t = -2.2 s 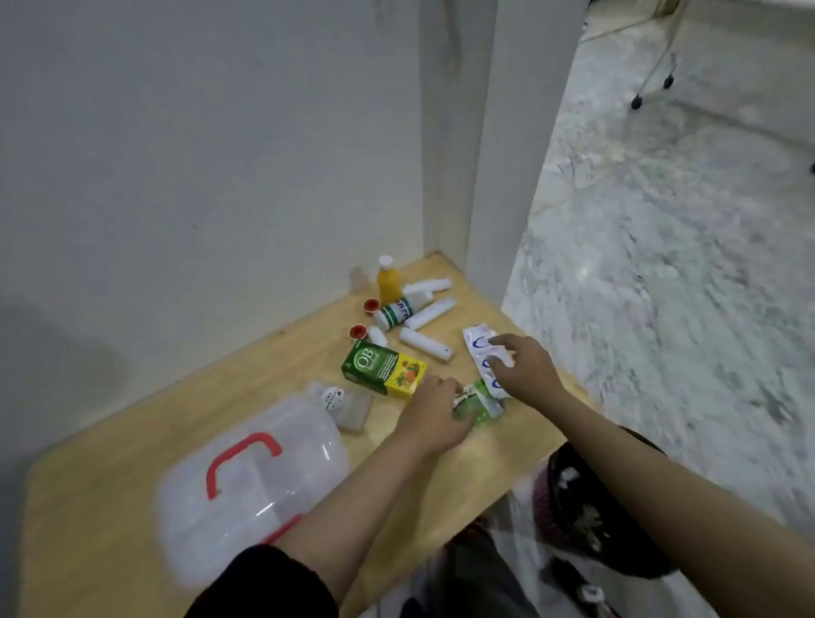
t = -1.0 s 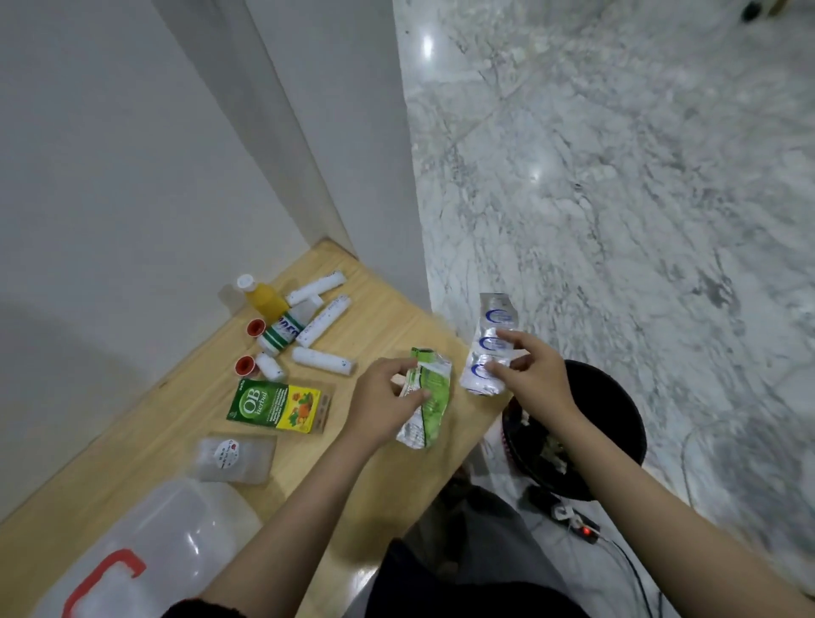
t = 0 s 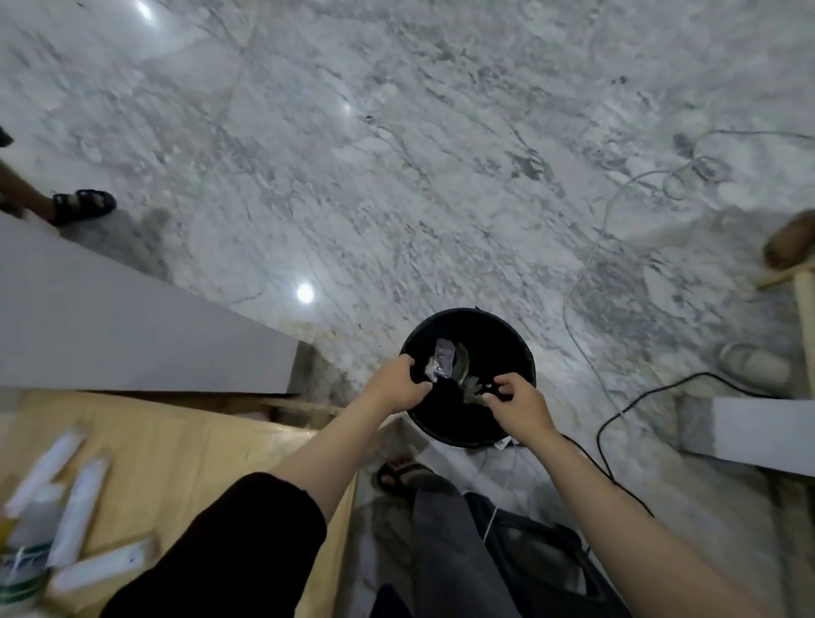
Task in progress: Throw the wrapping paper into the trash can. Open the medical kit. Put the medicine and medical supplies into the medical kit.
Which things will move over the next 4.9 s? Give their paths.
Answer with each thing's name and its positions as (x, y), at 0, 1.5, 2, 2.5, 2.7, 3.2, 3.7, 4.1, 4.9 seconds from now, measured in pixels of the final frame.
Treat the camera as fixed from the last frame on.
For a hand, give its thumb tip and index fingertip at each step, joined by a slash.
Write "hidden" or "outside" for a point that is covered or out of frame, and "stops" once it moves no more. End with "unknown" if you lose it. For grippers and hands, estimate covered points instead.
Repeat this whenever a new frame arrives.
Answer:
left hand: (432, 382)/(416, 367) outside outside outside outside outside outside outside outside
right hand: (486, 392)/(495, 379) outside outside outside outside outside outside outside outside

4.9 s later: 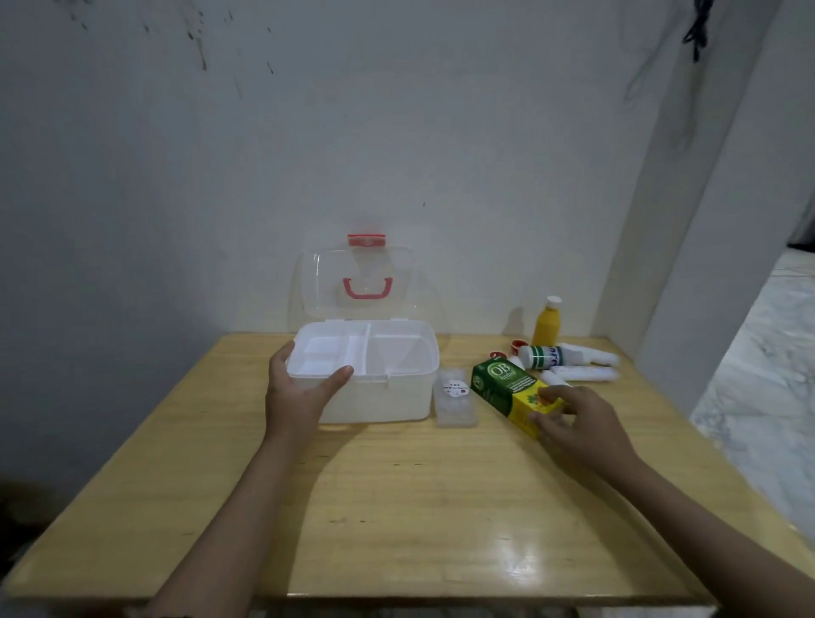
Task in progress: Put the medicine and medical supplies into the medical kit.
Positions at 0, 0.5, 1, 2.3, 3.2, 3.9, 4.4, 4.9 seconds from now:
green and yellow medicine box: (516, 394) (466, 332) (393, 358) (382, 367) stops
pair of long white gauze rolls: (576, 376) (576, 376) (576, 376) (564, 381) (564, 390) (492, 323) (420, 363) (420, 356)
right hand: (530, 416)/(539, 392) (491, 321)/(489, 304) (398, 348)/(398, 338) (564, 395)/(573, 380) (573, 410)/(575, 391) (505, 339)/(504, 320) (425, 360)/(414, 353) (424, 341)/(419, 321)

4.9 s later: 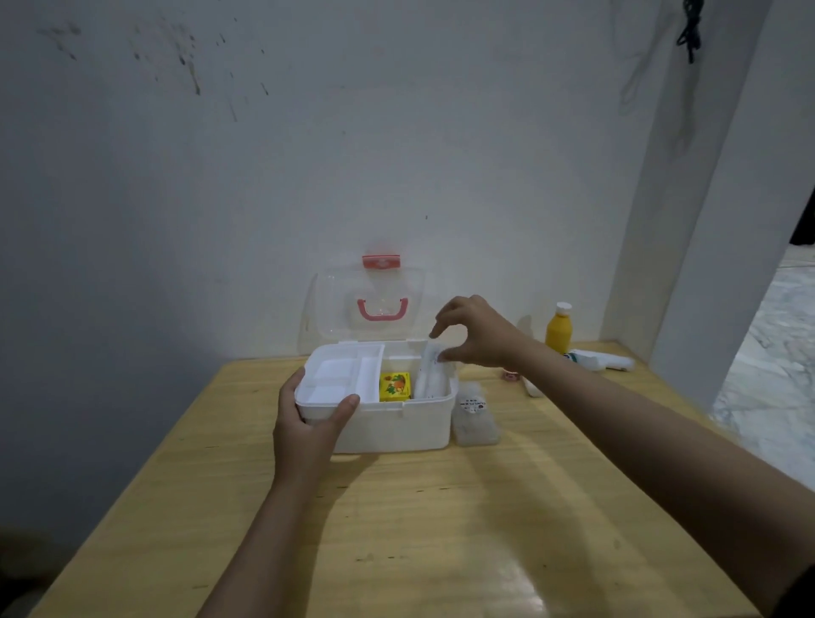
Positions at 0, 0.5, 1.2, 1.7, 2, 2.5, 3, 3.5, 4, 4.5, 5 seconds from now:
long white gauze roll: (607, 361) (599, 360) (612, 355) (626, 341) (511, 335) (378, 358) (365, 372) stops
flat clear bottle with round label: (474, 415) (474, 415) (474, 415) (474, 415) (474, 415) (474, 415) (474, 415) (473, 417) (508, 397) (424, 369) (398, 377)
right hand: (437, 357)/(430, 337) (607, 375)/(606, 361) (622, 373)/(621, 365) (641, 363)/(641, 355) (539, 358)/(538, 347) (377, 360)/(376, 352) (413, 365)/(410, 360) (477, 448)/(473, 413) (508, 416)/(519, 403) (436, 374)/(438, 355) (397, 393)/(404, 371)

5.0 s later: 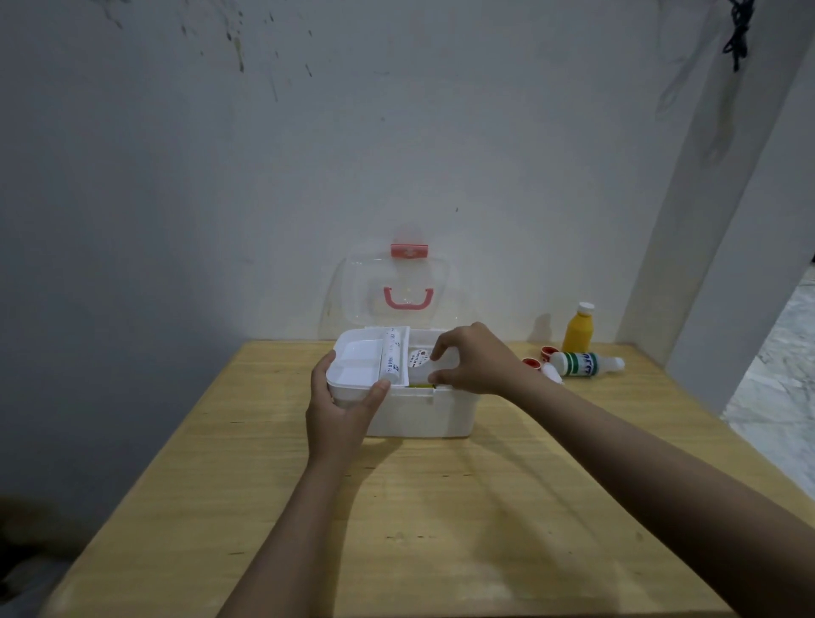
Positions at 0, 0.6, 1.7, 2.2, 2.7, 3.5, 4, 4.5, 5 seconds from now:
white bottle with green label: (585, 364) (585, 364) (585, 366) (601, 355) (462, 368) (424, 371) stops
yellow bottle with white cap: (578, 330) (578, 330) (578, 330) (578, 330) (578, 330) (578, 330) (576, 338) (556, 306) (465, 357)
right hand: (425, 380)/(431, 359) (407, 368)/(421, 359) (604, 382)/(614, 370) (628, 364)/(629, 355) (476, 355)/(480, 339) (544, 337)/(538, 334) (577, 321)/(582, 307) (572, 275)/(581, 269) (464, 331)/(470, 322)

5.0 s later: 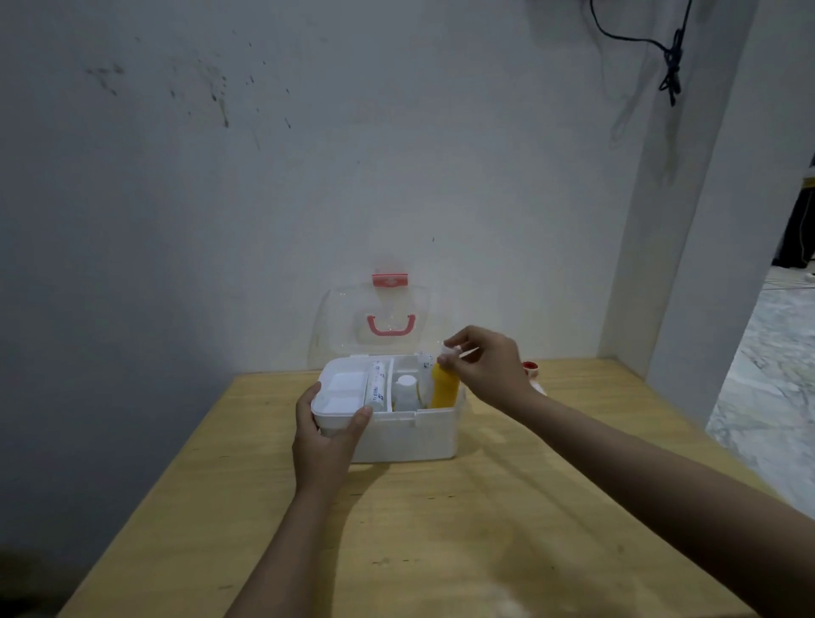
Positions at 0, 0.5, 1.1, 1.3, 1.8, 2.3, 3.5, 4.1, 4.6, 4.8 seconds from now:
yellow bottle with white cap: (446, 380) (439, 398) stops
pair of red tape rolls: (528, 370) (528, 370) (519, 378) (519, 378) (517, 377) (518, 365) (336, 378) (344, 377) stops
right hand: (441, 355)/(446, 346) (463, 367)/(463, 366) (504, 386)/(517, 373) (506, 386)/(516, 378) (503, 386)/(513, 382) (506, 375)/(509, 365) (328, 386)/(339, 364) (479, 351)/(481, 346) (537, 400)/(551, 399) (545, 399)/(548, 398)

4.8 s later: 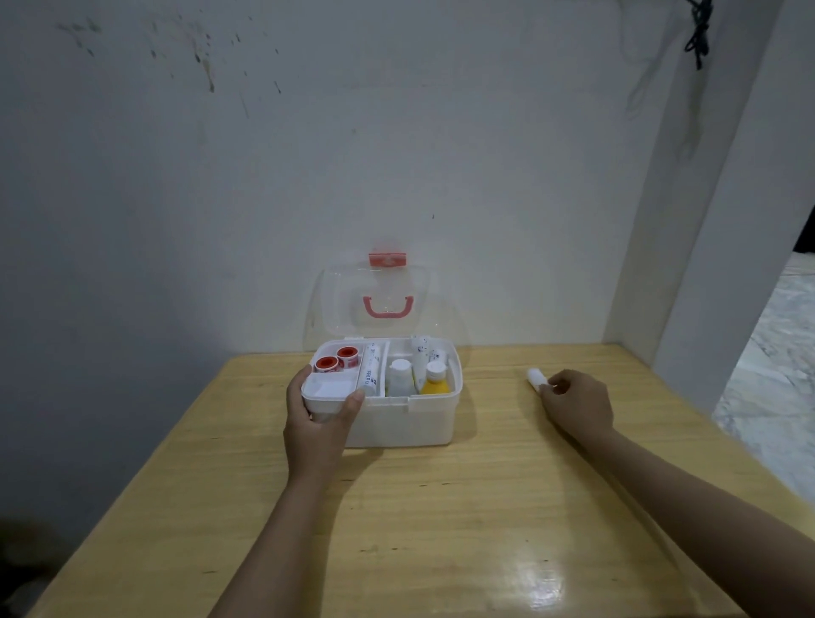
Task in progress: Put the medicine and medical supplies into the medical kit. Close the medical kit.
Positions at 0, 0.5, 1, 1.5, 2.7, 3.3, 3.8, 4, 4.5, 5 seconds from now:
translucent medical kit with red handle: (385, 386) (385, 386) (385, 386) (391, 387) (385, 392) (383, 393) (380, 395) (379, 394) (385, 373) (396, 345)
short white bandage roll: (539, 381) (396, 340) (326, 386) (326, 386) hidden hidden hidden hidden hidden hidden
left hand: (359, 392)/(314, 365) (359, 392)/(313, 364) (360, 395)/(315, 364) (361, 395)/(313, 365) (342, 380)/(323, 353) (334, 379)/(320, 357) (334, 381)/(320, 357) (333, 382)/(320, 358) (346, 360)/(334, 341) (364, 330)/(354, 315)
right hand: (545, 385)/(549, 384) (410, 344)/(412, 334) (338, 364)/(342, 360) (422, 305)/(459, 277) (438, 370)/(435, 341) (398, 350)/(403, 339) (381, 403)/(392, 355) (383, 403)/(393, 359) (391, 380)/(399, 340) (399, 347)/(408, 315)

